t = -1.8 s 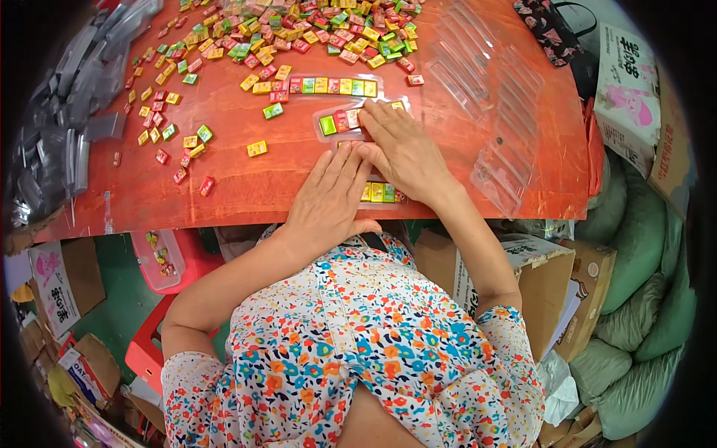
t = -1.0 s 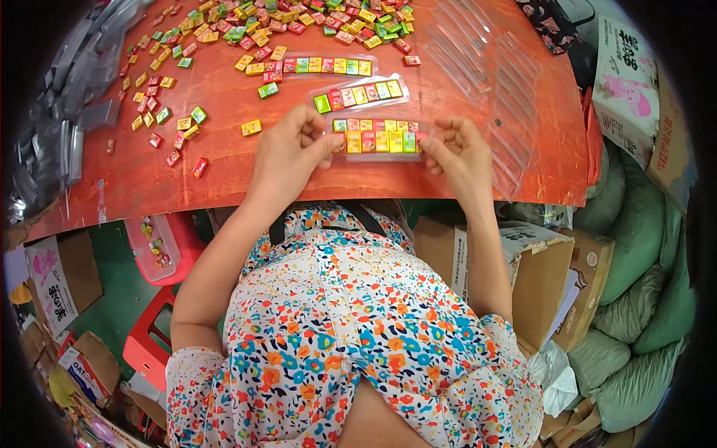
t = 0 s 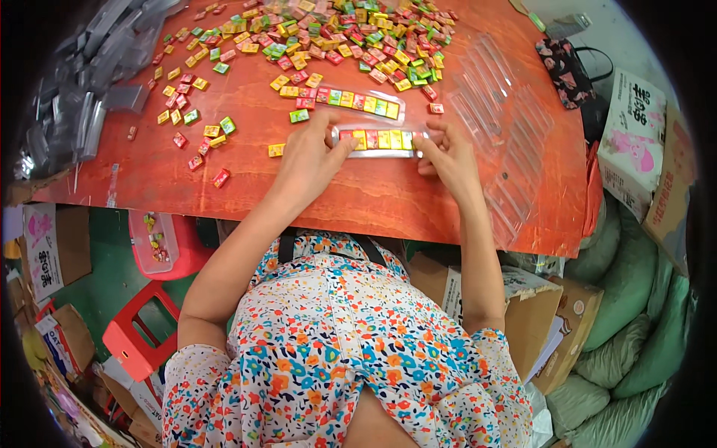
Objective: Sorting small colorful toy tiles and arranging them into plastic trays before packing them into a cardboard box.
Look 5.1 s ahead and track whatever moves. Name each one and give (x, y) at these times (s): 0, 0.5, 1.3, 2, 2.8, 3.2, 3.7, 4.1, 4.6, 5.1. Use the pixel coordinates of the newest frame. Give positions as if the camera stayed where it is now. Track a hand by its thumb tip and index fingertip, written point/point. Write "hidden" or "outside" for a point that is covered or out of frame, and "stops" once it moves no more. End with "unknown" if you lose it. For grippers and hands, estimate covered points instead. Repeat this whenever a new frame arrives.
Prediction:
clear plastic tray of colorful tiles: (379, 140) (362, 97) (397, 121) (528, 281) (477, 323) (467, 319) (459, 314) (463, 314) hidden hidden
clear plastic tray of colorful tiles: (379, 143) (362, 100) (395, 123) (527, 282) (477, 323) (468, 319) (459, 314) hidden hidden hidden
clear plastic tray of colorful tiles: (379, 147) (362, 102) (394, 126) (526, 283) (477, 324) (467, 320) (458, 314) hidden hidden hidden
clear plastic tray of colorful tiles: (358, 103) (361, 106) (396, 129) (524, 283) (476, 324) (466, 320) (457, 314) hidden hidden hidden
left hand: (351, 141)/(333, 124) (332, 89)/(317, 70) (354, 122)/(395, 91) (467, 282)/(499, 287) (412, 252)/(431, 247) (409, 250)/(428, 247) (416, 252)/(431, 247) (419, 256)/(433, 247) (433, 259)/(434, 250) (468, 190)/(481, 173)
right hand: (415, 137)/(424, 125) (393, 98)/(404, 92) (412, 119)/(399, 114) (531, 306)/(531, 295) (481, 332)/(476, 331) (471, 325)/(467, 325) (459, 322)/(461, 320) (463, 317)/(471, 312) (535, 257)/(539, 247) (489, 193)/(508, 170)

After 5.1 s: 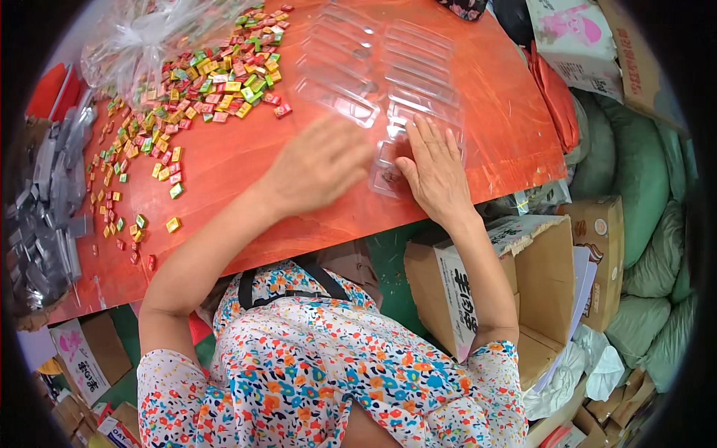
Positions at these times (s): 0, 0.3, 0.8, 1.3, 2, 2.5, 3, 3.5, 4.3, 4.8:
bunch of empty clear plastic trays: (417, 151) (419, 153) (414, 154) (297, 179) (213, 191) stops
green toy tile: hidden hidden hidden (172, 194) (172, 194) (172, 194) hidden hidden (158, 206) (155, 206)
red toy tile: hidden hidden hidden (172, 182) (172, 182) (172, 182) (172, 182) (168, 187) (163, 196) (163, 196)
yellow toy tile: hidden hidden hidden hidden hidden (201, 141) (203, 143) (203, 155) (203, 173) (205, 172)
left hand: (360, 174)/(364, 147) (332, 154)/(332, 116) (308, 189)/(305, 147) (229, 223)/(216, 193) (191, 221)/(175, 216) (206, 183)/(185, 190) (206, 181)/(185, 181) (199, 178)/(184, 180) (193, 189)/(178, 185) (168, 165)/(168, 154)
right hand: (401, 160)/(412, 123) (411, 159)/(424, 124) (407, 161)/(419, 128) (315, 186)/(306, 149) (191, 148)/(178, 148) (201, 142)/(191, 139) (200, 149)/(194, 140) (198, 161)/(187, 152) (198, 171)/(185, 161) (179, 167)/(173, 160)

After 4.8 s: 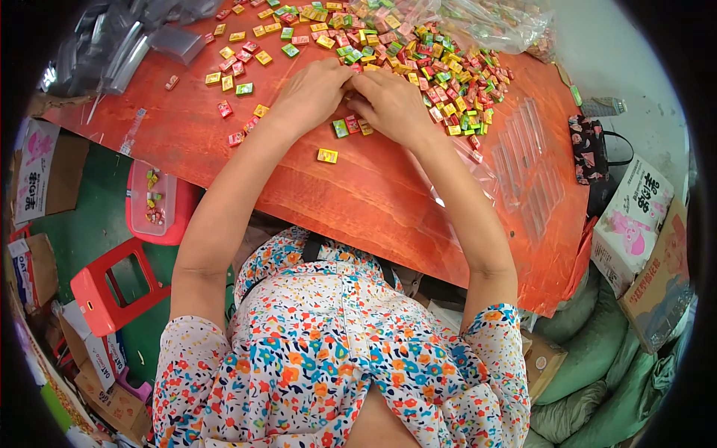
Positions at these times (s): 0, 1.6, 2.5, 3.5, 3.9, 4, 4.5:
left hand: (338, 85)/(345, 76) (370, 66)/(376, 63) (312, 134)/(310, 122) (315, 136)/(323, 116) (289, 129)/(301, 115) (290, 131)/(301, 117) (283, 136)/(290, 121)
right hand: (353, 101)/(353, 90) (396, 63)/(397, 55) (378, 131)/(389, 121) (373, 138)/(376, 108) (332, 169)/(323, 144) (344, 153)/(335, 128) (346, 114)/(343, 99)

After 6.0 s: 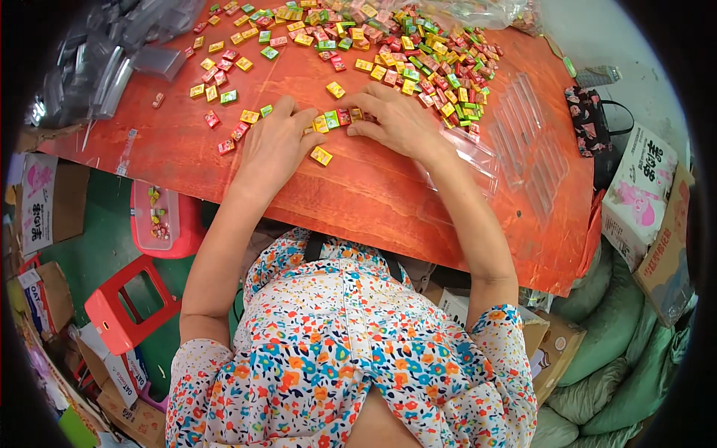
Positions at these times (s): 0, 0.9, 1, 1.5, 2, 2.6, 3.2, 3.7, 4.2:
yellow toy tile: (322, 156) (322, 156) (322, 156) (322, 156) (322, 156) (322, 156) (322, 156) (322, 156) (337, 169)
green toy tile: (332, 120) (462, 145) (463, 146) (455, 143) hidden hidden hidden hidden hidden
red toy tile: (343, 116) (478, 150) (479, 150) hidden hidden hidden hidden hidden hidden
yellow toy tile: (355, 114) (480, 151) (480, 152) hidden hidden hidden hidden hidden hidden
yellow toy tile: (320, 124) (458, 144) (459, 144) hidden hidden hidden hidden hidden hidden
green toy tile: (267, 111) (267, 111) (267, 111) (267, 111) (267, 111) (267, 111) (318, 129) (359, 146) (377, 138)
yellow toy tile: hidden (255, 131) (255, 131) (255, 131) (255, 131) hidden hidden (359, 164) (361, 148)
red toy tile: hidden (248, 170) (248, 170) (248, 170) (248, 170) hidden hidden (272, 162) (303, 172)
left hand: (319, 137)/(311, 118) (448, 149)/(444, 136) (445, 149)/(446, 134) (434, 182)/(445, 130) (448, 187)/(449, 128) (343, 166)/(320, 105) (271, 157)/(254, 119) (267, 172)/(262, 148) (311, 190)/(299, 160)
right hand: (352, 129)/(346, 103) (470, 155)/(474, 137) (471, 156)/(474, 137) (464, 176)/(477, 145) (467, 180)/(478, 146) (386, 146)/(386, 106) (326, 164)/(306, 136) (363, 168)/(365, 151) (350, 177)/(359, 156)

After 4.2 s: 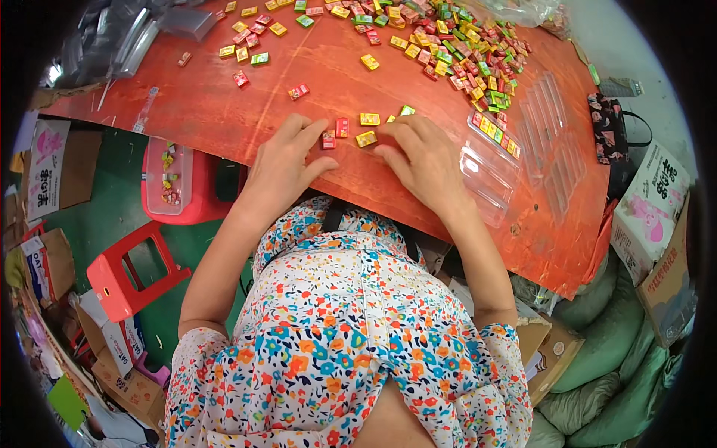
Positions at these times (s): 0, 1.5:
red toy tile: (328, 139) (349, 135)
left hand: (335, 158)/(325, 127) (352, 115)/(360, 102)
right hand: (377, 149)/(387, 128) (421, 129)/(406, 109)

